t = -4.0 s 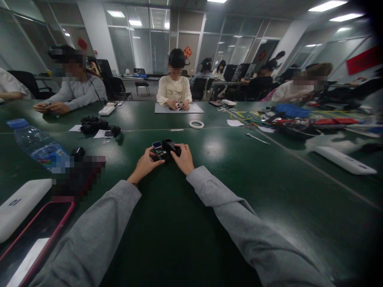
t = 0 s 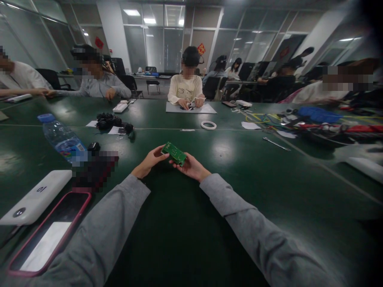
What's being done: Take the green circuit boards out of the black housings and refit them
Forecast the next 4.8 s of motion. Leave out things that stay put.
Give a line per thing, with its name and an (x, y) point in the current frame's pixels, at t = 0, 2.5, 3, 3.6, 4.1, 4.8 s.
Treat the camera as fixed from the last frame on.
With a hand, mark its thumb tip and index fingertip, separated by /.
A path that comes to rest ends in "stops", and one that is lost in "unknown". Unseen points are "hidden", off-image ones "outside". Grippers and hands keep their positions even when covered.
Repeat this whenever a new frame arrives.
black plastic housing: hidden hidden hidden (265, 164) (176, 162) (180, 158)
left hand: (169, 155)/(168, 145) (172, 159)/(173, 160) (172, 159)/(173, 160) (173, 158)/(174, 158) (169, 152)/(171, 152) (171, 154)/(171, 150)

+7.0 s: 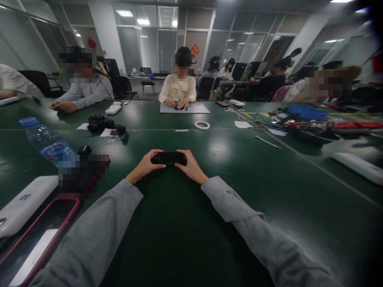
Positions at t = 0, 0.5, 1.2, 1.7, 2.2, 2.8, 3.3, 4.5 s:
left hand: (165, 167)/(163, 152) (165, 167)/(164, 150) (164, 160)/(163, 150) (162, 155)/(164, 156) (159, 153)/(162, 150) (164, 158)/(163, 151) (163, 157)/(163, 151) (161, 155)/(159, 152)
right hand: (177, 164)/(177, 152) (176, 165)/(177, 154) (175, 165)/(177, 153) (171, 169)/(174, 154) (174, 168)/(172, 154) (175, 166)/(172, 154) (173, 168)/(170, 157) (171, 168)/(174, 154)

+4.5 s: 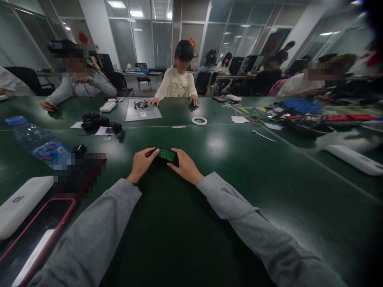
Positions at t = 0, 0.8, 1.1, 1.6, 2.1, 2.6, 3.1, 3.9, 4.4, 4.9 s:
black plastic housing: (168, 157) (170, 155) (169, 155) (167, 155) (166, 156) (165, 155) (166, 154) (181, 148) (179, 146) (178, 148)
left hand: (158, 152)/(156, 148) (159, 153)/(158, 146) (158, 152)/(156, 146) (157, 153)/(156, 151) (157, 153)/(155, 152) (156, 153)/(155, 152) (155, 153)/(153, 152) (162, 160)/(155, 145) (163, 162)/(157, 141) (166, 164)/(162, 143)
right hand: (169, 164)/(171, 150) (171, 162)/(175, 150) (173, 161)/(175, 150) (176, 163)/(168, 152) (168, 169)/(165, 153) (165, 171)/(164, 154) (168, 165)/(165, 152) (180, 153)/(183, 144) stops

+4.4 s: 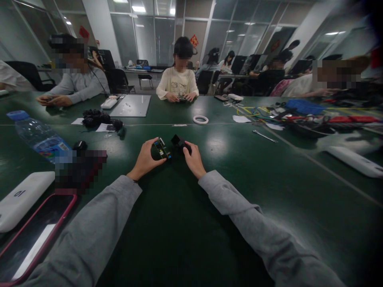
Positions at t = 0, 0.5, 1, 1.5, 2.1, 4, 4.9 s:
left hand: (164, 159)/(158, 139) (166, 162)/(164, 140) (166, 161)/(164, 141) (162, 157)/(162, 141) (160, 154)/(158, 143) (158, 155)/(158, 143) (157, 151)/(155, 140)
right hand: (185, 148)/(185, 142) (184, 149)/(183, 142) (183, 150)/(183, 142) (183, 150)/(183, 142) (188, 147)/(186, 143) (277, 178)/(299, 157) (165, 154)/(166, 144)

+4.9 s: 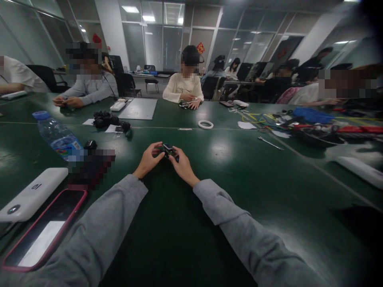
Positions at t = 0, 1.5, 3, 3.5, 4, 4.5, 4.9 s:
green circuit board: (169, 151) (236, 170) hidden hidden hidden hidden hidden
green circuit board: hidden hidden hidden (235, 150) (171, 157) stops
black plastic housing: hidden hidden hidden (233, 153) (171, 159) stops
left hand: (164, 153)/(162, 143) (163, 149)/(164, 151) (165, 153)/(165, 155) (164, 152)/(165, 153) (164, 150)/(166, 149) stops
right hand: (172, 156)/(172, 147) (236, 171)/(238, 166) unknown

